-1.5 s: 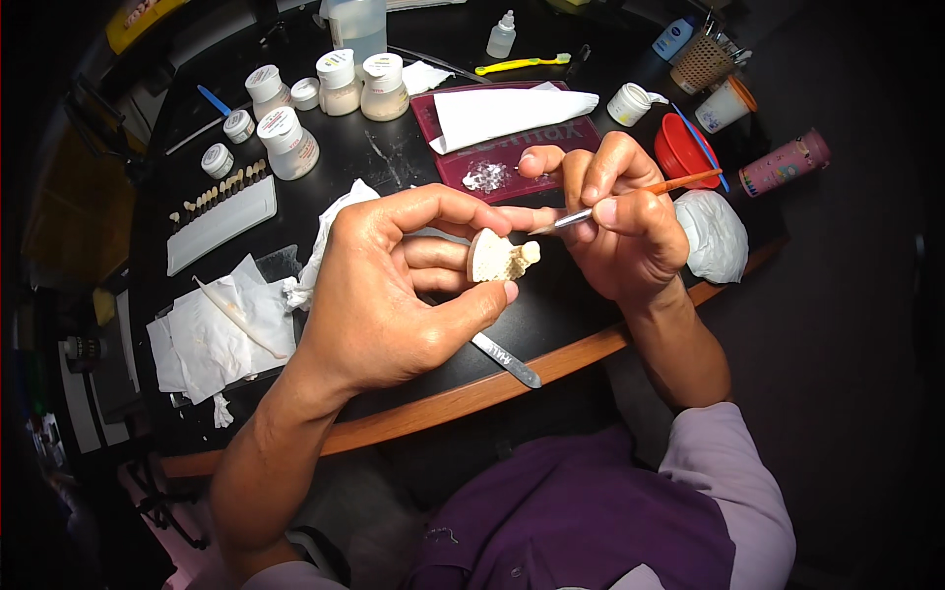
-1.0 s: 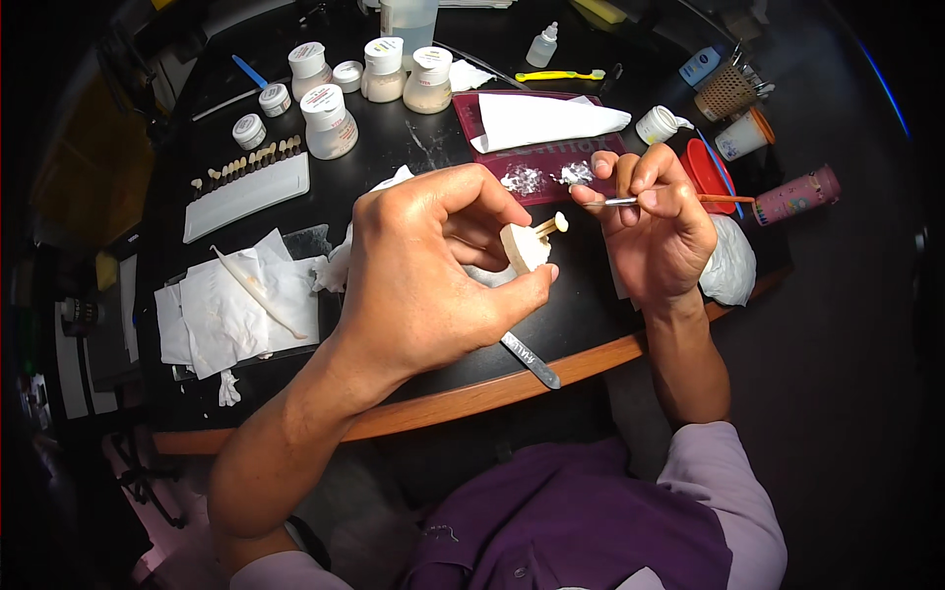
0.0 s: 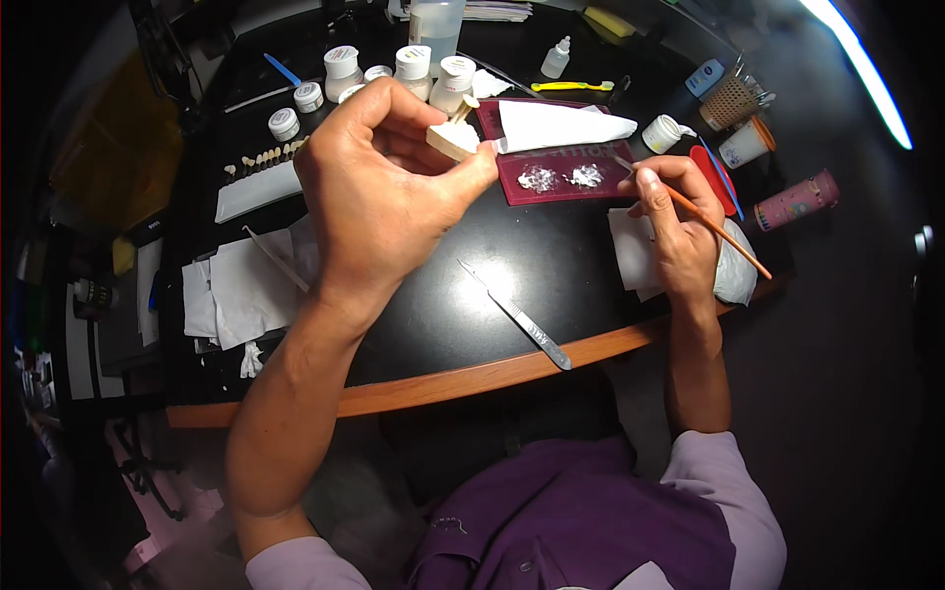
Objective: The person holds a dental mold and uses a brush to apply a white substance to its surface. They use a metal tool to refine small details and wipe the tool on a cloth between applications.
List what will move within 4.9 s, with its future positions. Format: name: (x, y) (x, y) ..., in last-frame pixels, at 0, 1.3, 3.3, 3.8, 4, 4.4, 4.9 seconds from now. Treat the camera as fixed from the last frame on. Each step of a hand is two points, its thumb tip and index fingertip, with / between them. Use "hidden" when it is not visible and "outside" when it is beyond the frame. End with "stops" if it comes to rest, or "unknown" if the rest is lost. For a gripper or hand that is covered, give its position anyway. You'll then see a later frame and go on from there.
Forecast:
plaster dental mold: (453, 137) (436, 121) (531, 187) (537, 195) stops
orange-handled brush: (694, 212) (645, 173) (610, 164) stops
folded white paper towel: (561, 127) (547, 162) (568, 155) stops
left hand: (488, 149)/(447, 128) (471, 131)/(434, 115) (549, 200)/(525, 172) (541, 198)/(525, 182) (537, 194)/(526, 181) (539, 194)/(528, 184) (543, 199)/(529, 181)
right hand: (642, 168)/(634, 171) (612, 147)/(623, 139) (339, 20)/(347, 19) (328, 49)/(333, 47) (319, 34)/(333, 34) (292, 70)/(308, 42) (302, 80)/(303, 54)

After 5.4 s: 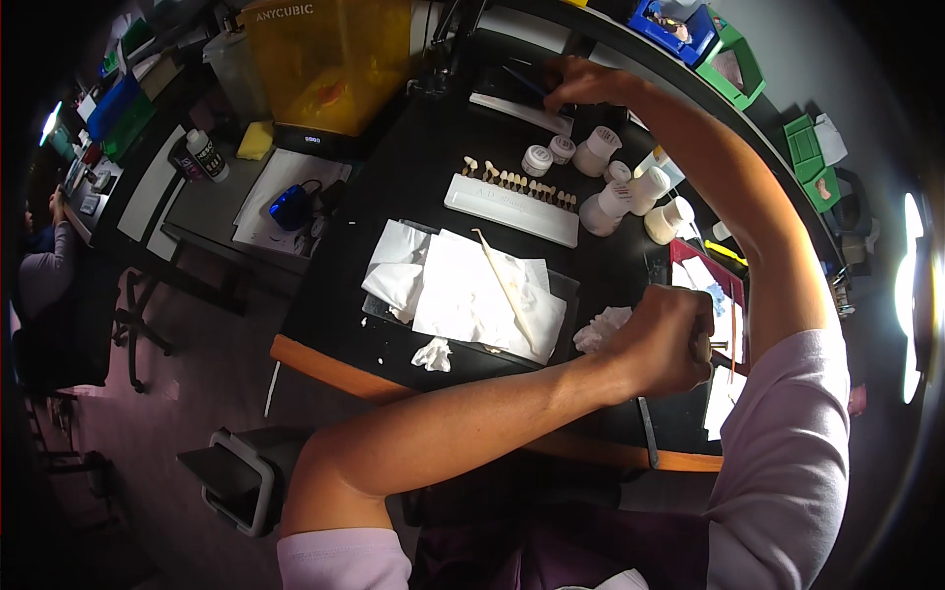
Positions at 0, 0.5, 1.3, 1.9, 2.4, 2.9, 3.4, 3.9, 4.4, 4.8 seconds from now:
plaster dental mold: (703, 348) (700, 348) (700, 349) (702, 349) (700, 349) (694, 309) (694, 299) (695, 304) (695, 304) (705, 295)
black-handled fine brush: hidden hidden hidden hidden hidden hidden (769, 382) (753, 342) (727, 326) (733, 320)
left hand: (701, 358)/(700, 334) (699, 362)/(697, 339) (702, 362)/(699, 337) (702, 363)/(700, 338) (703, 360)/(699, 339) (704, 328)/(697, 301) (702, 308)/(687, 294) (706, 321)/(692, 288) (695, 325)/(691, 292) (706, 319)/(702, 288)
right hand: (548, 97)/(550, 80) (614, 103)/(614, 102) (603, 109)/(593, 105) (601, 107)/(591, 102) (611, 101)/(597, 95) (742, 184)/(727, 146) (768, 404)/(763, 378) (736, 320)/(760, 302) (710, 318)/(723, 293) (721, 306)/(727, 283)

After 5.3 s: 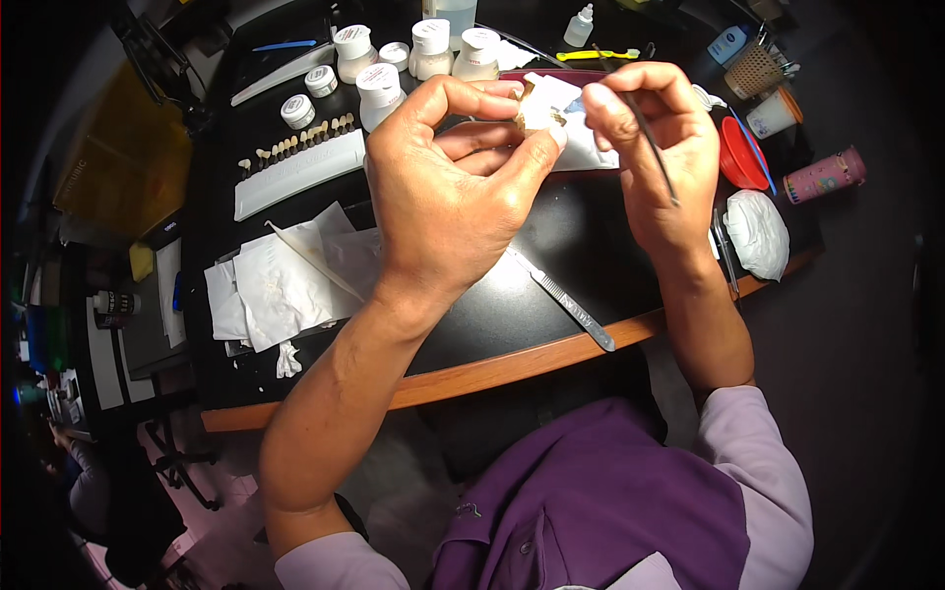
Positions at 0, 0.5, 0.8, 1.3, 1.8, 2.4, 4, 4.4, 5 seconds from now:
plaster dental mold: (540, 118) (530, 115) (523, 106) (531, 114) (535, 117) stops
black-handled fine brush: (644, 130) (651, 125) (646, 129) (661, 178) stops
left hand: (551, 138)/(519, 112) (551, 138)/(511, 115) (553, 135)/(499, 104) (547, 139)/(497, 92) (544, 141)/(500, 95) stops
right hand: (602, 101)/(607, 86) (696, 164)/(657, 99) (691, 161)/(646, 100) (626, 152)/(637, 132) (626, 148)/(622, 137) stops

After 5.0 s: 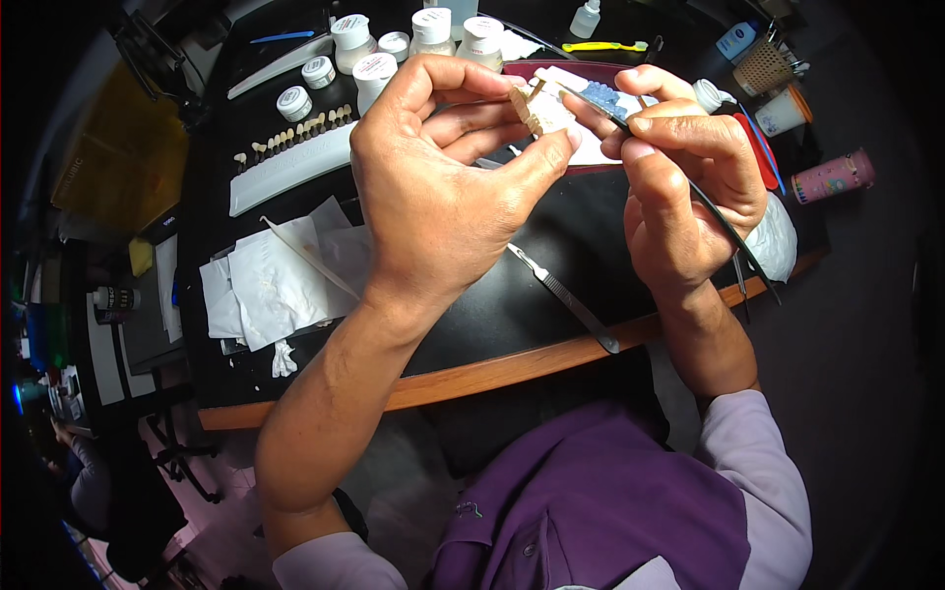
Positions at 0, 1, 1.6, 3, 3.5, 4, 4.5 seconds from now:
plaster dental mold: (543, 111) (543, 112) (544, 114) (523, 118) (527, 121) (535, 112) (547, 118)
black-handled fine brush: (676, 171) (685, 181) (677, 182) (658, 191) (664, 199) (692, 232) (694, 247)
left hand: (559, 139)/(508, 87) (558, 139)/(508, 86) (561, 138)/(508, 91) (564, 145)/(489, 68) (569, 148)/(493, 70) (558, 144)/(496, 77) (565, 157)/(509, 81)
right hand: (632, 146)/(642, 132) (648, 153)/(648, 139) (640, 149)/(640, 134) (628, 162)/(628, 146) (630, 168)/(631, 151) (644, 187)/(641, 174) (645, 219)/(651, 199)

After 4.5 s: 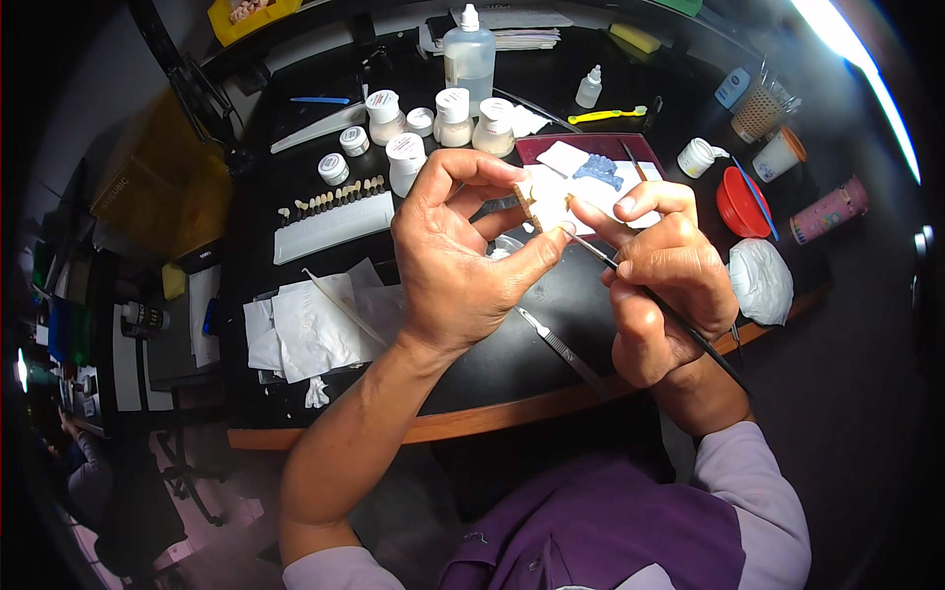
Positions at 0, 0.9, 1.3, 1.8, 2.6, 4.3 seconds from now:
plaster dental mold: (543, 202) (547, 205) (545, 217) (548, 227) hidden (548, 228)
black-handled fine brush: (661, 304) (682, 280) (686, 265) (679, 282) (678, 285) (669, 278)
left hand: (559, 233)/(513, 173) (563, 238)/(520, 176) (557, 247)/(524, 179) (558, 255)/(533, 192) unknown
right hand: (623, 283)/(622, 269) (647, 268)/(642, 254) (645, 252)/(642, 243) (628, 266)/(630, 254) (634, 264)/(629, 253) (625, 258)/(624, 247)

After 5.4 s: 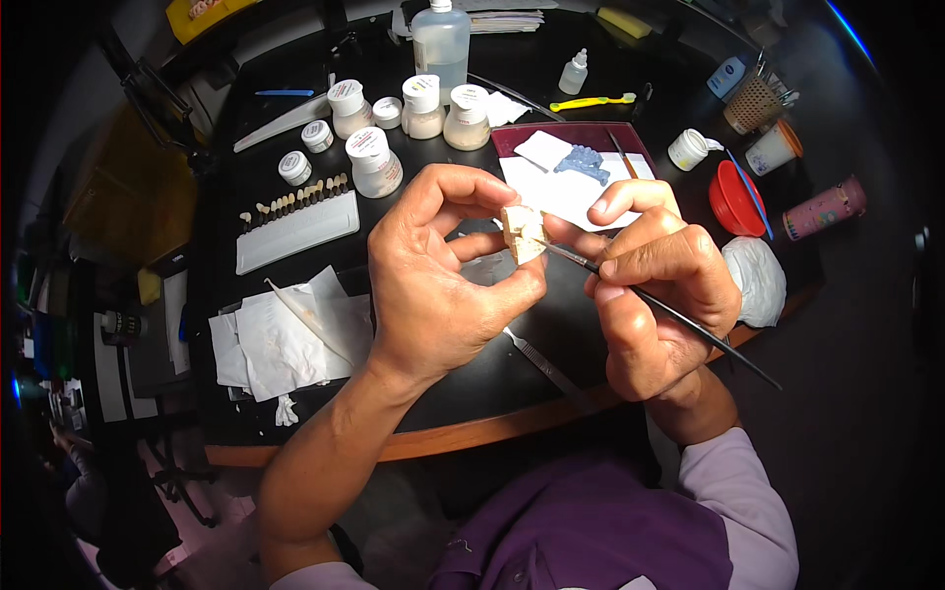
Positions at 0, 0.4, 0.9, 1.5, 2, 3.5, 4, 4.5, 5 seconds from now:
plaster dental mold: (523, 233) (522, 232) (523, 233) (524, 233) (522, 234) (569, 248) (562, 225) (578, 226) hidden
right hand: (606, 283)/(611, 274) (605, 280)/(606, 274) (609, 285)/(613, 277) (609, 283)/(611, 278) (608, 283)/(612, 275) (288, 93)/(290, 69) (293, 121)/(300, 74) (329, 109)/(327, 70) (324, 60)/(274, 67)

